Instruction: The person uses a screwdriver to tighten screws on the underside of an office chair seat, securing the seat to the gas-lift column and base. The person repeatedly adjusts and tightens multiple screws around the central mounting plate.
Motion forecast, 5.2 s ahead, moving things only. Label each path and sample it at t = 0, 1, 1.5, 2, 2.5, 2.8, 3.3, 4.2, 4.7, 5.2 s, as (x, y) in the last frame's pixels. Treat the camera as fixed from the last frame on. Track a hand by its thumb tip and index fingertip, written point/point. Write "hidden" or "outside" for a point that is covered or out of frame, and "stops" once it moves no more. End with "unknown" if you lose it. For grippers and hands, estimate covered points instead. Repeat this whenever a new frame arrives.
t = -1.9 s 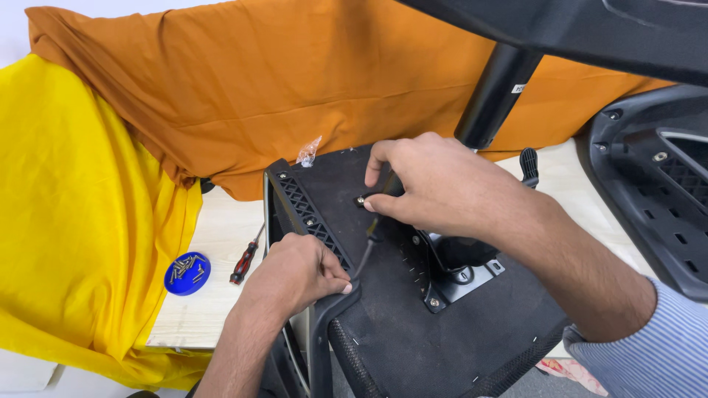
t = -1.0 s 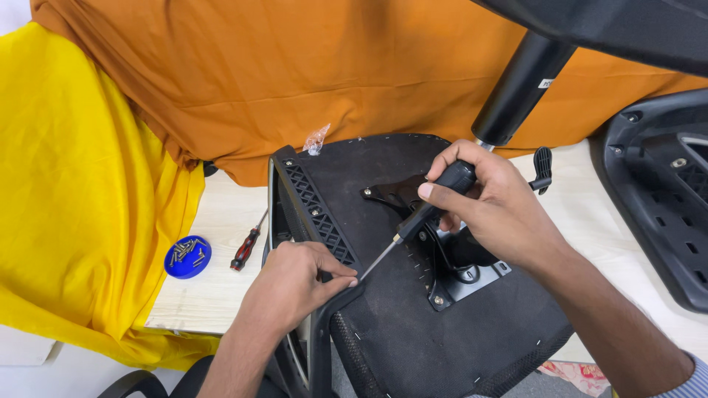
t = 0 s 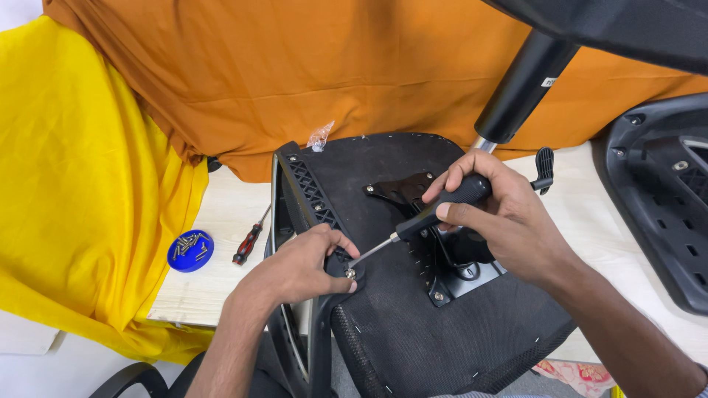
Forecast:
black-handled screwdriver: (426, 219) (402, 216) (386, 217) (378, 202) (378, 202) (387, 204) (422, 214) (387, 204) (388, 186) (395, 180)
left hand: (353, 293)/(347, 263) (353, 286)/(350, 270) (351, 289)/(346, 277) (357, 287)/(344, 280) (368, 198)/(399, 181) (383, 178)/(413, 176) (440, 230)/(430, 200) (379, 157)/(425, 180) (410, 181)/(399, 162) (401, 178)/(411, 162)
right hand: (441, 207)/(450, 191) (417, 211)/(421, 189) (383, 212)/(390, 189) (365, 215)/(363, 180) (364, 219)/(353, 211) (367, 224)/(355, 232) (360, 277)/(370, 270) (360, 280)/(368, 276) stops

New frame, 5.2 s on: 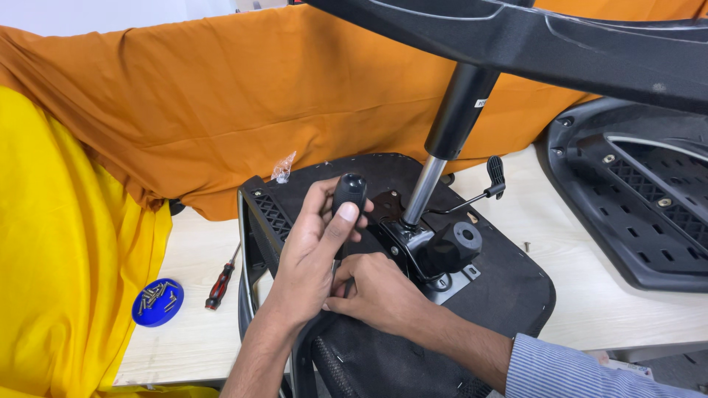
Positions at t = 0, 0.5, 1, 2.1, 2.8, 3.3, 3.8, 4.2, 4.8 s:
black-handled screwdriver: (346, 205) (346, 215) (334, 214) (340, 237) (343, 242) (349, 242) (355, 237) (332, 245) (342, 250)
left hand: (351, 202)/(360, 184) (362, 209)/(356, 182) (353, 214)/(338, 194) (325, 302)/(333, 290) (334, 305)/(335, 290) (328, 309)/(334, 289) (329, 310)/(327, 303) (324, 315)/(312, 306) (315, 315)/(318, 301)
right hand: (330, 305)/(342, 299) (330, 304)/(341, 297) (335, 307)/(338, 299) (349, 229)/(342, 179) (338, 236)/(320, 196) (343, 231)/(333, 204) (350, 248)/(339, 220) (343, 255)/(317, 229) (329, 251)/(322, 217)

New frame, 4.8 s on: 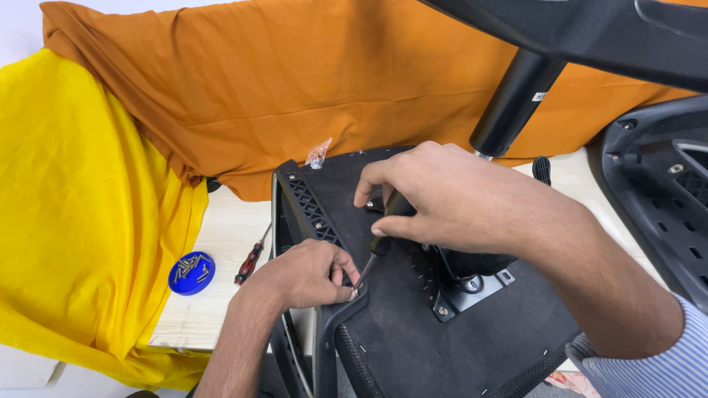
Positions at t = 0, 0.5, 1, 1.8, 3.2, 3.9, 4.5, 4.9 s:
black-handled screwdriver: (385, 237) (385, 232) (383, 225) (382, 201) (399, 213) (376, 214) (385, 218) (388, 201)
left hand: (347, 299)/(350, 286) (351, 300)/(343, 289) (362, 295)/(343, 272) (386, 214)/(398, 184) (425, 207)/(404, 185) (402, 210)/(386, 188) (411, 216)/(388, 194) (394, 209)/(397, 184)
right hand: (373, 235)/(366, 202) (388, 212)/(395, 196) (391, 228)/(373, 196) (371, 244)/(365, 243) (359, 279)/(365, 257) (363, 283)/(367, 268) (359, 285)/(367, 266) (363, 285)/(364, 277)

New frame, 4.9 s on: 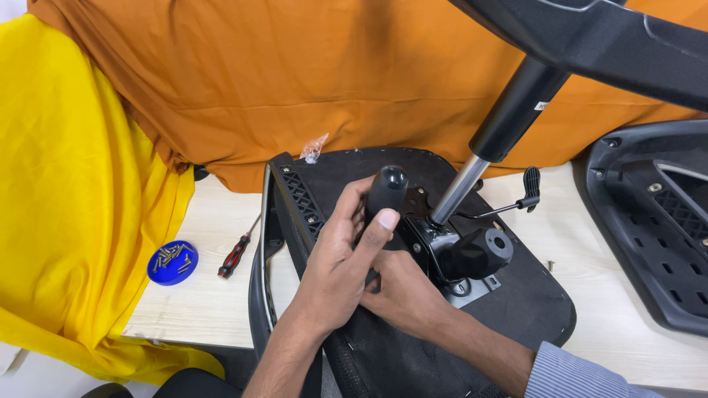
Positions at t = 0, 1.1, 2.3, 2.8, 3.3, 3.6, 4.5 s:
black-handled screwdriver: (383, 205) (397, 216) (388, 194) (397, 214) (401, 208) (397, 203) (423, 218)
left hand: (389, 213)/(392, 188) (422, 221)/(416, 191) (389, 193)/(399, 177) (426, 218)/(406, 184) (428, 212)/(419, 173) (413, 203)/(417, 185) (406, 187)/(450, 214)
right hand: (351, 287)/(352, 279) (349, 276)/(354, 256) (358, 281)/(363, 280) (346, 277)/(356, 258) (357, 272)/(363, 257) (352, 271)/(358, 259) (361, 276)/(366, 269)

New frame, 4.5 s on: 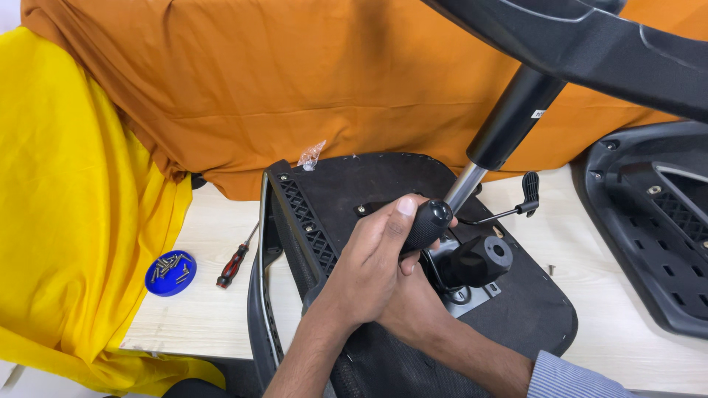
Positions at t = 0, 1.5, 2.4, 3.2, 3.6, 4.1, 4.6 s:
black-handled screwdriver: (421, 230) (431, 246) (412, 235) (406, 216) (376, 229) (385, 222) (378, 238)
left hand: (405, 199)/(448, 224) (414, 215)/(448, 249) (439, 235)/(431, 209) (394, 207)/(421, 198) (407, 237)/(380, 200) (399, 240)/(390, 194) (350, 298)/(351, 288)
right hand: (360, 285)/(365, 278) (370, 289)/(378, 293) (359, 287)/(367, 273) (358, 292)/(362, 283) (366, 283)/(358, 261) (380, 234)/(382, 206) (377, 251)/(370, 222)

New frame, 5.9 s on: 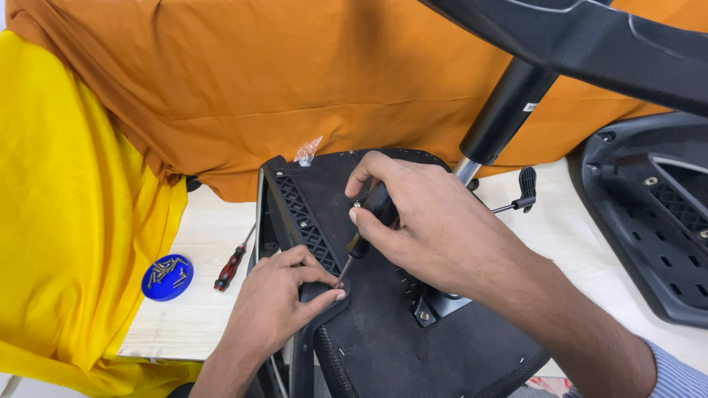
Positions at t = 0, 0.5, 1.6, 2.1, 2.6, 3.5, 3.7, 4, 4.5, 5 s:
black-handled screwdriver: (364, 234) (368, 233) (365, 236) (368, 235) (373, 232) (371, 234) (369, 235) (372, 229) (367, 240) (376, 225)
right hand: (356, 219)/(368, 202) (361, 212)/(380, 190) (353, 239)/(353, 212) (352, 227)/(362, 194) (379, 248)/(338, 214) (387, 226)/(395, 194) (354, 234)/(347, 199) (387, 237)/(357, 205) (362, 249)/(355, 218) (370, 230)/(357, 201)

